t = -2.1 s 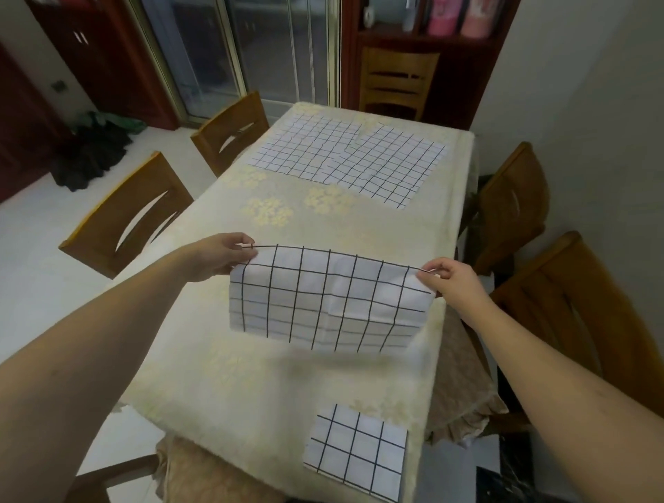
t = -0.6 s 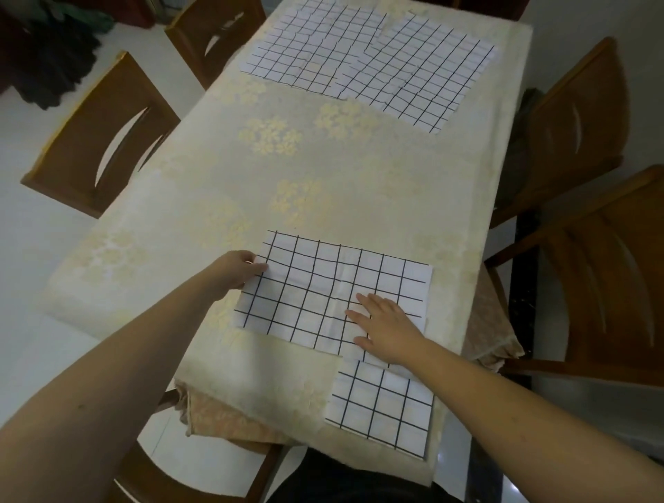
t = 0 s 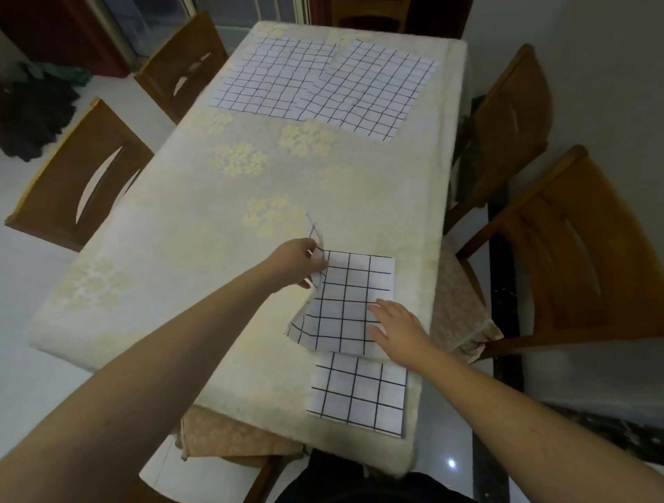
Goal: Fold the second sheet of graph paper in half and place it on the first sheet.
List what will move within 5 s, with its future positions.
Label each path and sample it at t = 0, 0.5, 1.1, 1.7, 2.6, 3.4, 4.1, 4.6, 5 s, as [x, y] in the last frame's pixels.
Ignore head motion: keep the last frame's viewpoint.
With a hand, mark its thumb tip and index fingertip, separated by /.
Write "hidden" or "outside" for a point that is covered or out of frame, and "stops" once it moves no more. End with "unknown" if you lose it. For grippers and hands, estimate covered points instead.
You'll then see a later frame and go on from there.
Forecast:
white grid-patterned sheet: [344, 301] [354, 302] [351, 302] [348, 301] [350, 303] [350, 294] [352, 255] [358, 289] [356, 287]
left hand: [328, 261]/[321, 255] [324, 270]/[327, 271] [332, 320]/[333, 294] [326, 273]/[330, 256] [320, 302]/[312, 274] [310, 283]/[311, 286] [309, 247]/[315, 240] [312, 305]/[325, 295] [316, 292]/[313, 289]
right hand: [368, 323]/[368, 302] [412, 313]/[413, 296] [360, 314]/[364, 286] [363, 319]/[366, 293] [401, 305]/[403, 294] [387, 294]/[395, 293] [391, 262]/[388, 250] [403, 322]/[386, 309] [361, 304]/[363, 283]

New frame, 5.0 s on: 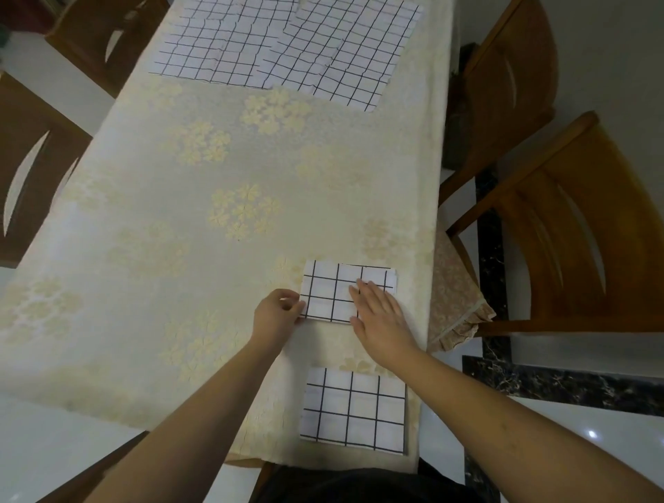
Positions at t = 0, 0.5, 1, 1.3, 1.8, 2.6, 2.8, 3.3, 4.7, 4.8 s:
white grid-patterned sheet: [345, 292] [346, 297] [347, 299] [344, 300] [338, 327] [360, 407] stops
left hand: [301, 301]/[297, 298] [301, 308]/[298, 303] [308, 292]/[307, 288] [300, 299]/[298, 291] [288, 326]/[292, 317] [308, 422]/[300, 406] [305, 430]/[298, 413] [302, 418]/[292, 403] [328, 413]/[322, 362] [328, 413]/[322, 363]
right hand: [353, 315]/[353, 287] [368, 314]/[375, 286] [374, 314]/[385, 282] [377, 292]/[403, 274] [375, 333]/[375, 327] [400, 418]/[405, 415] [397, 421]/[404, 414] [406, 416]/[419, 397] [367, 413]/[385, 376] [367, 415]/[385, 378]

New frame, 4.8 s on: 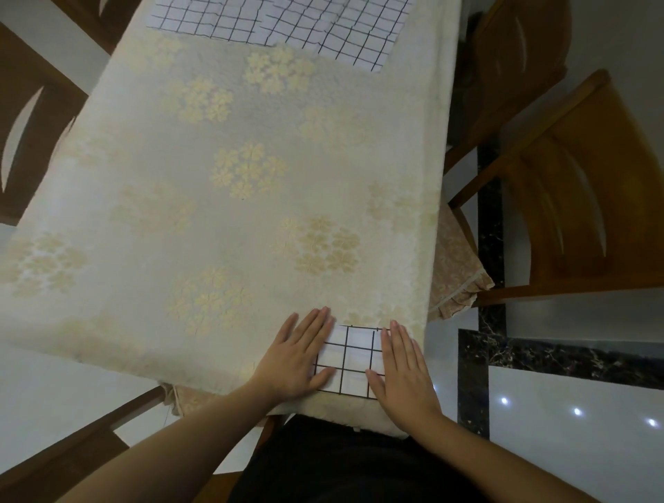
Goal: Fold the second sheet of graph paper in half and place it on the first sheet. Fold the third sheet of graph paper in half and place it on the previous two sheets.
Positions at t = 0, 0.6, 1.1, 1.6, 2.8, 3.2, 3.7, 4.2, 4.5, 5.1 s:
left hand: [333, 364]/[327, 319] [339, 360]/[325, 324] outside/[238, 470] outside outside outside outside outside outside outside
right hand: [370, 366]/[388, 334] [392, 362]/[387, 319] [313, 460]/[308, 417] outside outside outside outside outside outside outside

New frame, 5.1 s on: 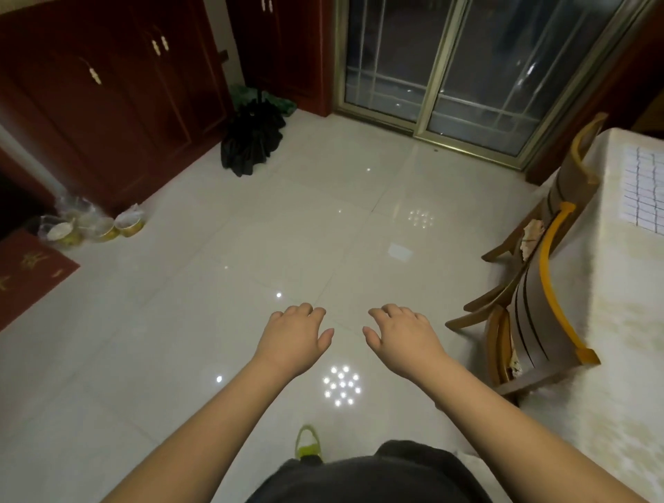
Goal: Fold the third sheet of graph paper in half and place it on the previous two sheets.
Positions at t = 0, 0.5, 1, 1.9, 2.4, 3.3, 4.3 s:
white grid-patterned sheet: [643, 189] [643, 189] [643, 189] [643, 189] [643, 189] [643, 189] outside
left hand: [330, 325]/[321, 309] [395, 246]/[390, 235] [453, 192]/[447, 187] [509, 122]/[510, 123] [599, 110]/[588, 126] outside outside
right hand: [366, 325]/[372, 308] [416, 250]/[423, 244] [469, 196]/[473, 194] [518, 127]/[528, 126] [599, 121]/[609, 127] [659, 139]/outside [659, 182]/[649, 191]

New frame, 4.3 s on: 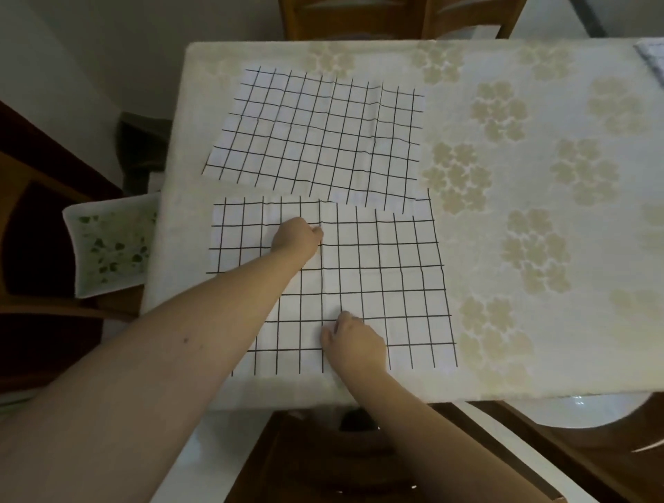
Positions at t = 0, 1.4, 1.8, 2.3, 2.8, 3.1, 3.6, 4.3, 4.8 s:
white grid-patterned sheet: [330, 285] [302, 304] [293, 327] [358, 268] [321, 296] [320, 312] [322, 310] [356, 349] [354, 350]
left hand: [316, 228]/[308, 243] [286, 227]/[278, 242] [272, 194]/[264, 210] [278, 140]/[287, 157] [241, 274]/[250, 275] [246, 294]/[253, 298] [258, 284]/[248, 299] [296, 383]/[305, 370] [317, 322]/[315, 302]
right hand: [328, 323]/[339, 327] [303, 367]/[307, 370] [359, 373]/[360, 378] [445, 319]/[451, 331] [328, 397]/[332, 393] [307, 383]/[317, 350] [350, 361]/[346, 327] [428, 352]/[421, 343] [409, 384]/[399, 387]

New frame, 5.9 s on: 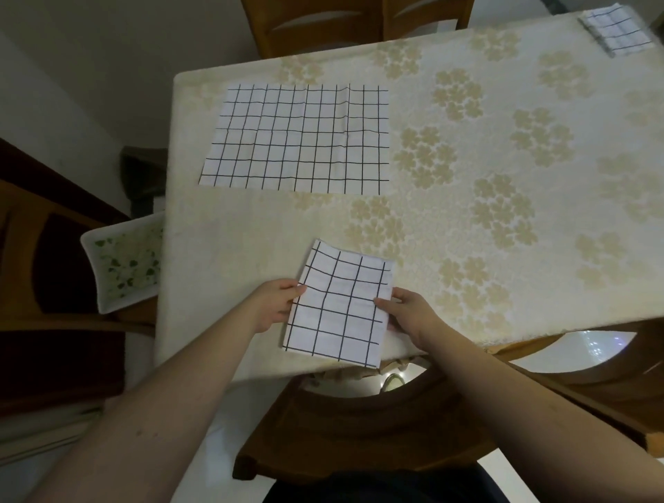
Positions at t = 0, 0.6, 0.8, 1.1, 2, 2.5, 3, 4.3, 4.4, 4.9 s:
white grid-patterned sheet: [340, 304] [364, 307] [374, 315] [369, 312] [368, 324] [389, 364] [401, 474] outside outside outside
left hand: [307, 288]/[303, 286] [321, 293]/[329, 290] [324, 294]/[333, 293] [334, 298]/[328, 280] [322, 313]/[324, 311] [330, 360]/[334, 347] [328, 450]/[333, 436] outside outside outside
right hand: [376, 301]/[373, 297] [407, 299]/[399, 298] [416, 290]/[405, 291] [417, 283]/[412, 278] [408, 312]/[403, 308] [437, 361]/[430, 350] [468, 493]/[458, 475] outside outside outside

